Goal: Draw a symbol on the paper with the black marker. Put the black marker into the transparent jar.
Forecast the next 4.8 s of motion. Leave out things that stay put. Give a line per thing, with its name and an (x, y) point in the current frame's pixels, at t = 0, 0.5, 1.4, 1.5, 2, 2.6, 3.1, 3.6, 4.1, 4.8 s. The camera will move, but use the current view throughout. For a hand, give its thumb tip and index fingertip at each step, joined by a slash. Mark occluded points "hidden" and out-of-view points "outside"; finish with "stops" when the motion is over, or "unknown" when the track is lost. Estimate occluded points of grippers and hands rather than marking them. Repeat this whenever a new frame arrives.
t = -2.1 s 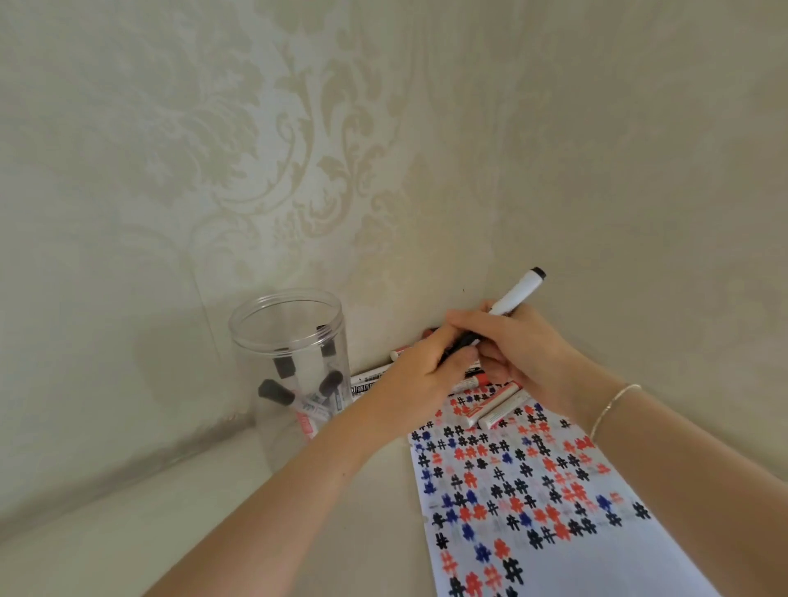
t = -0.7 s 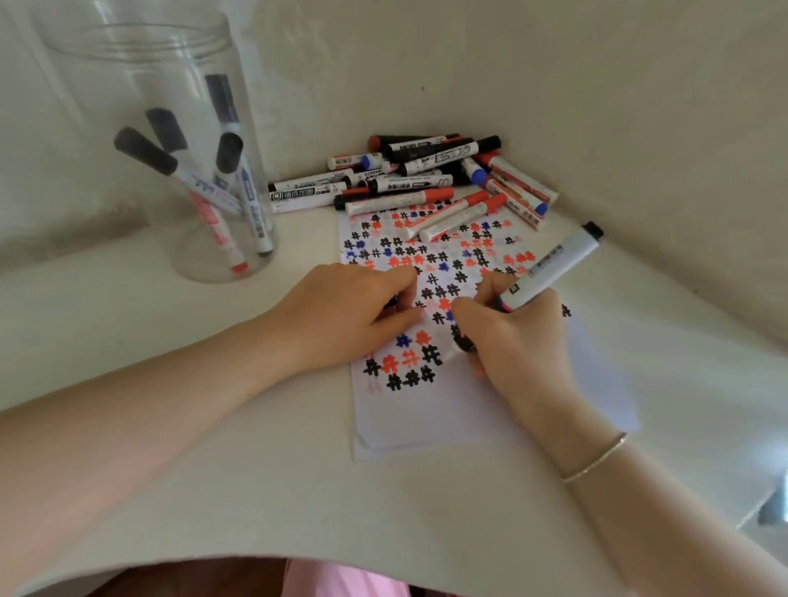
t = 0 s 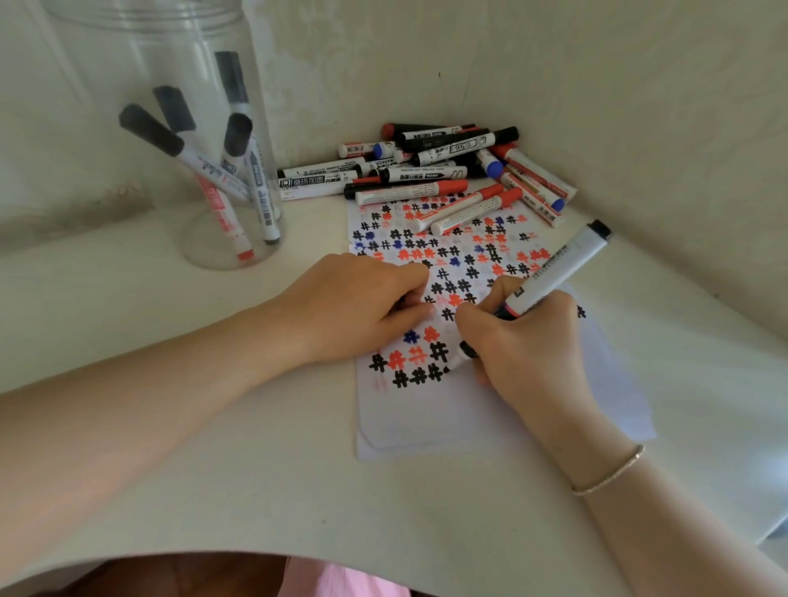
thick black marker with grey-white barrel: (536, 288) (541, 284) (544, 286) (540, 287) (603, 302) (543, 301) (510, 288) (490, 292) outside (172, 34)
left hand: (432, 301)/(401, 307) (432, 303)/(400, 305) (434, 301)/(401, 303) (435, 300)/(401, 304) (416, 273)/(428, 271) (440, 307)/(446, 268) (445, 272)/(464, 277) (436, 251)/(429, 277) outside outside
right hand: (467, 314)/(485, 331) (473, 308)/(492, 328) (470, 307)/(491, 328) (471, 306)/(493, 325) (513, 248)/(520, 273) (503, 262)/(518, 288) (552, 239)/(502, 271) (493, 256)/(462, 288) outside (360, 181)/(346, 166)

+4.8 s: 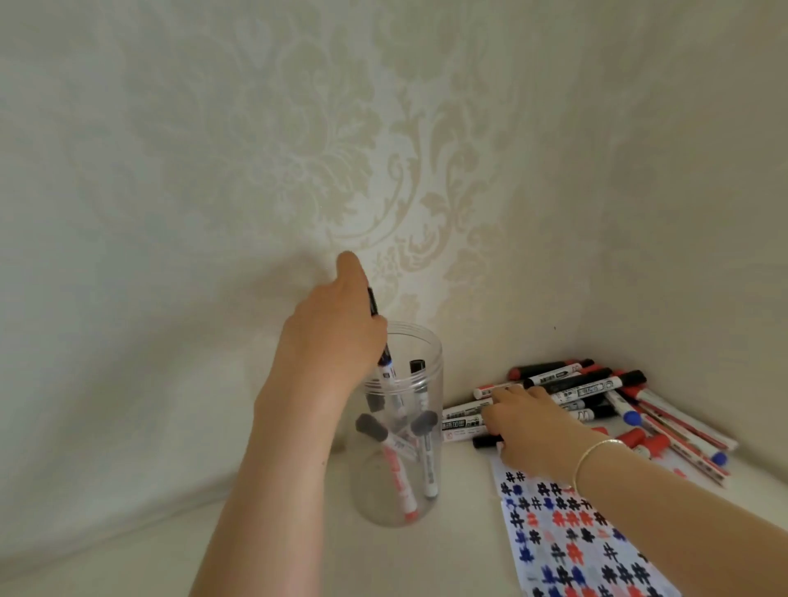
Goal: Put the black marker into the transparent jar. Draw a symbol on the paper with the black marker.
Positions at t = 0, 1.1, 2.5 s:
thick black marker with grey-white barrel: (383, 351) (405, 406) (405, 406)
slim all-black marker: hidden (561, 376) (711, 379)
left hand: (372, 308)/(363, 284) (541, 362)/(548, 329) (609, 400)/(574, 413)
right hand: (501, 428)/(484, 410) (537, 382)/(530, 397) (655, 336)/(646, 366)

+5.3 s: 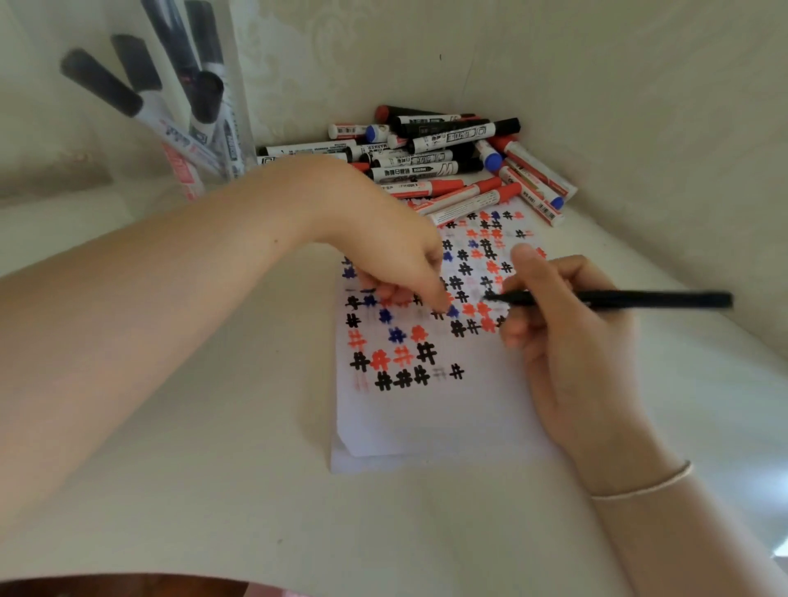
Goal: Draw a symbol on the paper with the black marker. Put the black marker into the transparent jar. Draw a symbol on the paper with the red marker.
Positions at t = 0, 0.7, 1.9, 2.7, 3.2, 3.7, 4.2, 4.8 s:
slim all-black marker: (609, 299) (566, 300) outside (158, 79) (136, 125) stops
red marker with red-striped barrel: (412, 190) (412, 190) (412, 190) (412, 190) (378, 181) (434, 64) outside (609, 131)
left hand: (447, 306)/(415, 300) (427, 298)/(465, 280) outside outside outside (400, 43)/outside (472, 37)/(478, 90) (449, 276)/(429, 253)
right hand: (512, 246)/(531, 282) (531, 257)/(545, 286) outside (392, 93)/(375, 96) (390, 178)/(365, 160) (429, 34)/(437, 11) (415, 4)/(450, 25) (534, 106)/(525, 131)

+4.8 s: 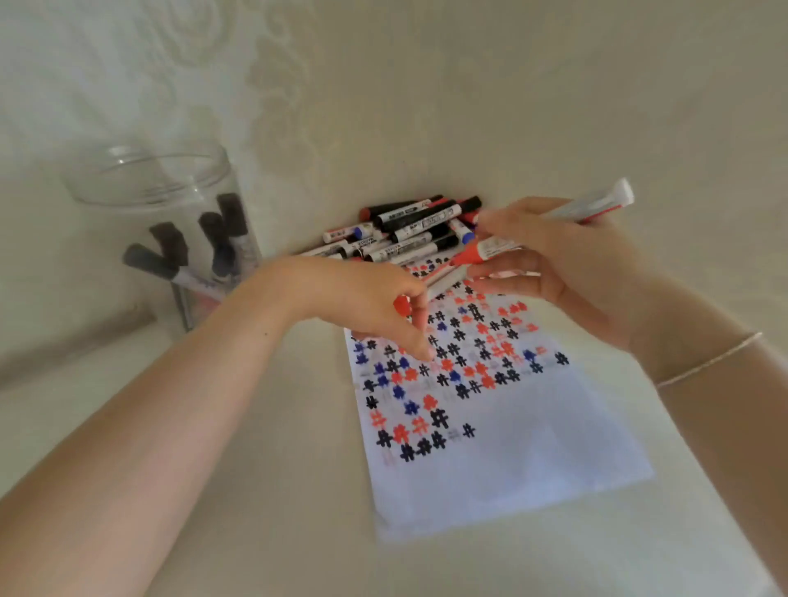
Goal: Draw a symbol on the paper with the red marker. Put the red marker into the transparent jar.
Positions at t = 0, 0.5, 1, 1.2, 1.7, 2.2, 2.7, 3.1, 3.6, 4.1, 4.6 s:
red marker with red-striped barrel: (536, 229) (545, 343) (548, 340) (541, 345) (544, 344) (540, 342) (571, 350) (540, 354) (509, 340) (482, 342) (208, 6)
left hand: (443, 352)/(424, 333) (478, 404)/(419, 381) (476, 402)/(420, 380) (478, 403)/(422, 379) (477, 403)/(421, 380) (474, 405)/(421, 381) (438, 372)/(465, 356) (451, 387)/(474, 364) (473, 334)/(467, 364) (485, 314)/(439, 332) outside
right hand: (475, 222)/(475, 235) (488, 368)/(505, 385) (490, 374)/(509, 382) (485, 376)/(506, 387) (487, 373)/(507, 385) (490, 374)/(516, 389) (530, 319)/(534, 338) (496, 328)/(514, 353) (539, 309)/(537, 331) (486, 325)/(501, 368) (313, 122)/(297, 138)

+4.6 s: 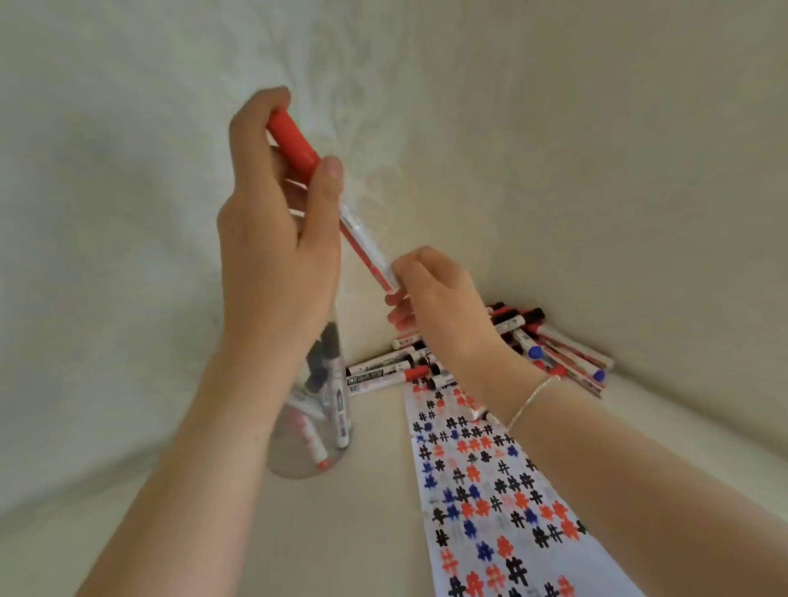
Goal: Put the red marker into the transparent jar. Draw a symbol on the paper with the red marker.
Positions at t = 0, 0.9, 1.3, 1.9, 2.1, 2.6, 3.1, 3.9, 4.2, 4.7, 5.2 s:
red marker with red-striped barrel: (339, 209) (300, 342) (300, 357) (299, 379) stops
white marker with red cap and red end: (388, 380) (384, 307) (426, 256) (514, 257) (532, 256) (639, 246) (690, 510) (642, 500) (639, 505) (638, 505) (699, 519)
left hand: (323, 153)/(294, 95) (308, 294)/(309, 311) (421, 272)/(394, 265) (482, 284)/(484, 313) (502, 283)/(500, 318) (514, 292)/(502, 314) (561, 545)/(518, 532) (558, 546)/(519, 532) (559, 544)/(520, 528) (559, 544)/(520, 528) (533, 487)/(528, 506)
right hand: (400, 270)/(385, 281) (380, 328)/(391, 318) (415, 262)/(420, 258) (453, 258)/(478, 284) (462, 253)/(491, 286) (560, 228)/(569, 260) (587, 505)/(622, 527) (577, 515)/(605, 540) (570, 517)/(604, 548) (576, 522)/(601, 545) (579, 477)/(619, 508)

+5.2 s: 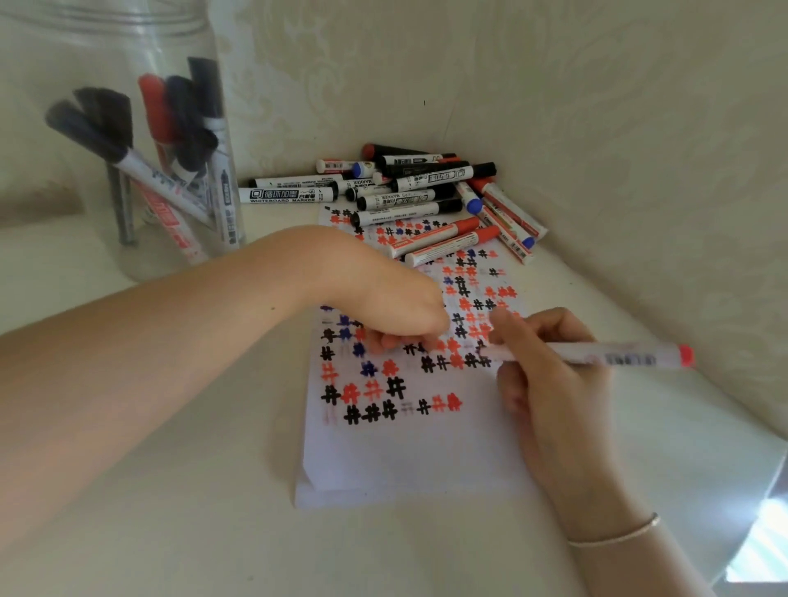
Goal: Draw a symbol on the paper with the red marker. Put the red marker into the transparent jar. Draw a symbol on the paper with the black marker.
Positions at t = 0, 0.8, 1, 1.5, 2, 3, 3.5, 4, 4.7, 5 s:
white marker with red cap and red end: (585, 354) (546, 345) (539, 347) (535, 332) (534, 329) outside outside (102, 12) (113, 5) (118, 3)
black whiteboard marker with bold lettering: (287, 195) (287, 195) (287, 195) (287, 195) (287, 195) (287, 195) (287, 195) (286, 144) outside outside
left hand: (435, 325)/(425, 342) (440, 346)/(464, 322) (443, 357)/(466, 333) (472, 322)/(485, 326) (514, 286)/(471, 310) outside outside (180, 18)/(170, 53) outside outside
right hand: (484, 313)/(513, 344) (520, 315)/(535, 339) (514, 315)/(530, 342) (578, 292)/(537, 333) (546, 298)/(500, 359) outside (304, 189)/(281, 170) (301, 145)/(299, 129) outside outside

